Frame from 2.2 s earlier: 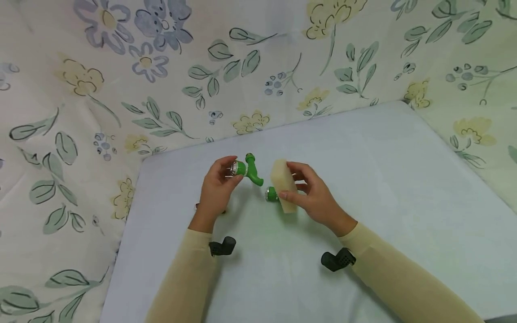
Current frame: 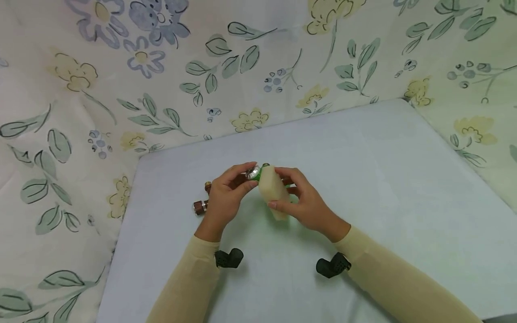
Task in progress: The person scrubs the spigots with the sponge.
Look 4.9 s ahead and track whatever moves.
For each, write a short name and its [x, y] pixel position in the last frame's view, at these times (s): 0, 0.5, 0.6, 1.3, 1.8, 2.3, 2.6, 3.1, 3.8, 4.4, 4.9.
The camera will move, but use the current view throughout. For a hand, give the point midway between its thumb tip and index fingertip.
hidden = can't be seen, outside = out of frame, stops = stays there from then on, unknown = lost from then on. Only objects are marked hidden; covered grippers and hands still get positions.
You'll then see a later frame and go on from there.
green plastic spigot: [258, 173] [261, 184] [263, 187] [266, 188] [260, 183] [257, 175] [264, 187] [269, 188] [257, 177] [259, 180] [266, 189]
beige sponge: [274, 191] [277, 190] [278, 189] [284, 181] [276, 190] [274, 192] [278, 188] [285, 181] [274, 193] [276, 193] [283, 185]
right hand: [272, 187] [274, 184] [276, 182] [283, 174] [274, 183] [272, 187] [276, 181] [283, 174] [273, 187] [274, 187] [280, 178]

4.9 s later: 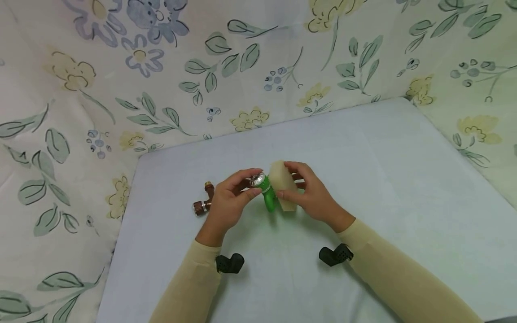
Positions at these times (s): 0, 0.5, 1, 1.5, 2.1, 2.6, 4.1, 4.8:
green plastic spigot: [267, 189] [261, 184] [257, 183] [264, 178] [266, 181] [268, 182] [263, 174] [267, 181]
beige sponge: [284, 186] [278, 192] [277, 192] [286, 188] [286, 182] [291, 179] [285, 188] [286, 182]
left hand: [260, 182] [255, 177] [249, 173] [251, 175] [253, 178] [255, 179] [249, 176] [254, 178]
right hand: [281, 179] [275, 186] [275, 186] [285, 180] [285, 174] [291, 172] [283, 181] [285, 174]

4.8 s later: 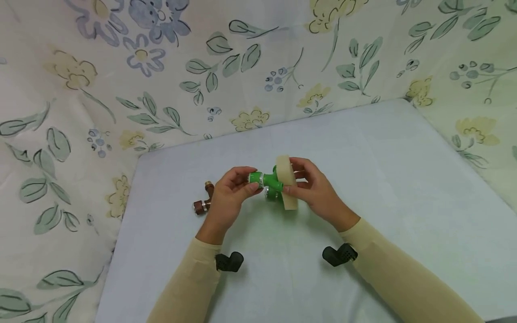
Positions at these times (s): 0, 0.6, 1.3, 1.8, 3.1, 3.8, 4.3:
left hand: [254, 178] [256, 178] [251, 175] [251, 176] [251, 174] [267, 184] [268, 189]

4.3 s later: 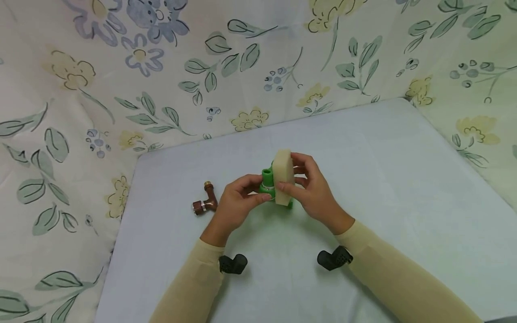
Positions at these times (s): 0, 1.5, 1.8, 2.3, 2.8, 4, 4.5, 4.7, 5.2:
green plastic spigot: [267, 180] [265, 178] [268, 180] [269, 179] [263, 177] [263, 174] [259, 167] [257, 168] [264, 172]
beige sponge: [284, 178] [279, 182] [284, 178] [284, 180] [277, 187] [277, 187] [275, 192] [274, 193] [281, 192]
left hand: [267, 189] [266, 189] [268, 192] [268, 190] [265, 189] [266, 187] [261, 179] [261, 178] [263, 182]
right hand: [285, 169] [280, 175] [286, 170] [284, 173] [277, 179] [278, 180] [274, 187] [272, 187] [278, 182]

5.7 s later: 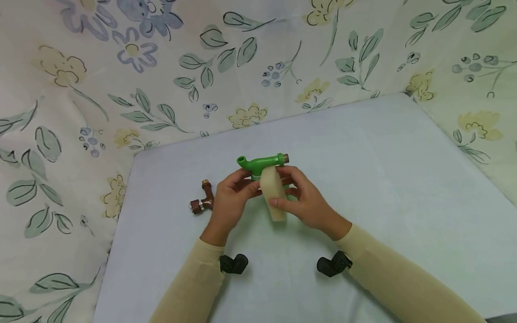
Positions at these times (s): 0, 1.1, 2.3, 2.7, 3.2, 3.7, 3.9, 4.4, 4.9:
green plastic spigot: [258, 165] [261, 166] [261, 171] [251, 165] [257, 166] [254, 164] [251, 165] [247, 170] [250, 172]
beige sponge: [274, 193] [276, 192] [276, 189] [271, 194] [276, 188] [271, 193] [270, 193] [271, 186] [276, 180]
left hand: [259, 177] [256, 175] [262, 179] [256, 174] [258, 176] [253, 173] [247, 168] stops
right hand: [272, 185] [275, 182] [274, 181] [270, 185] [275, 177] [270, 183] [269, 185] [270, 179] [275, 172]

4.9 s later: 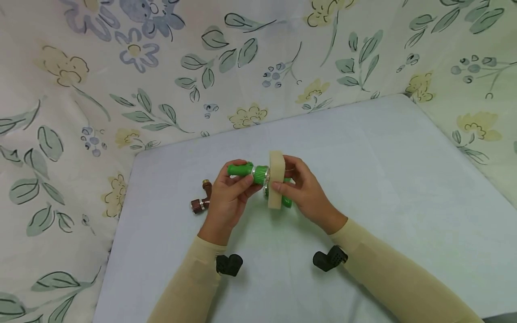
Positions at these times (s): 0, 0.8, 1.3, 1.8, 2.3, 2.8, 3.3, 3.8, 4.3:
green plastic spigot: [250, 171] [248, 171] [250, 171] [248, 171] [251, 173] [240, 163] [209, 149] [228, 169] [230, 171]
beige sponge: [276, 179] [272, 183] [275, 182] [272, 186] [276, 182] [268, 189] [281, 184] [285, 184] [288, 183]
left hand: [248, 169] [246, 169] [248, 170] [247, 169] [249, 171] [237, 156] [211, 149] [227, 171] [230, 172]
right hand: [276, 171] [273, 175] [274, 174] [273, 178] [276, 175] [267, 182] [282, 177] [286, 176] [289, 177]

